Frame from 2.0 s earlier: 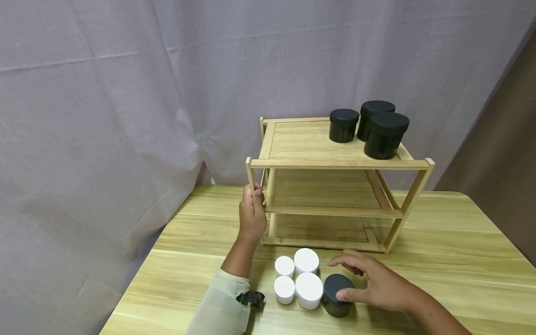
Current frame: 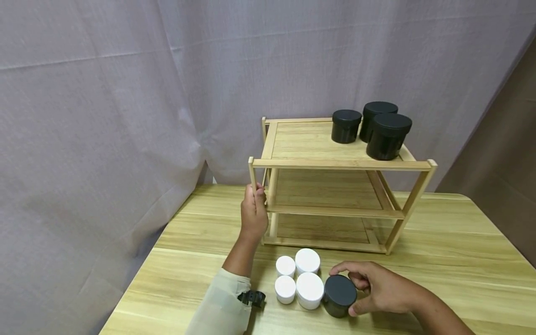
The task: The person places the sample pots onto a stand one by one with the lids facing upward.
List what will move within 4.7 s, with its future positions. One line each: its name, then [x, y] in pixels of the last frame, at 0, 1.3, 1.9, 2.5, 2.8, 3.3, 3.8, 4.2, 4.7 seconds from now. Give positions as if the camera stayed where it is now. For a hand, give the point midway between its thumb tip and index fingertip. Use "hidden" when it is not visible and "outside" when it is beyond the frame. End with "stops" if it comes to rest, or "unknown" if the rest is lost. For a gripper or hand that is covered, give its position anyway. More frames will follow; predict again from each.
black lidded pot with label: [340, 295] [339, 295] [341, 294] [346, 283] [345, 278] [347, 268] [348, 265] [349, 263] [352, 250]
right hand: [348, 290] [349, 289] [349, 287] [352, 275] [352, 269] [355, 261] [356, 255] [357, 255] [359, 242]

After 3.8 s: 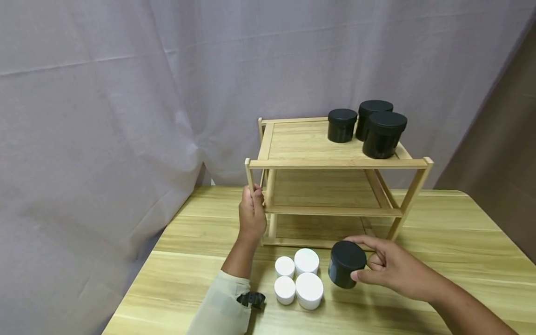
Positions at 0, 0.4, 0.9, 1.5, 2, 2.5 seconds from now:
black lidded pot with label: [346, 264] [347, 262] [350, 250] [349, 244] [346, 232] hidden
right hand: [354, 255] [355, 254] [356, 241] [355, 235] [352, 226] unknown

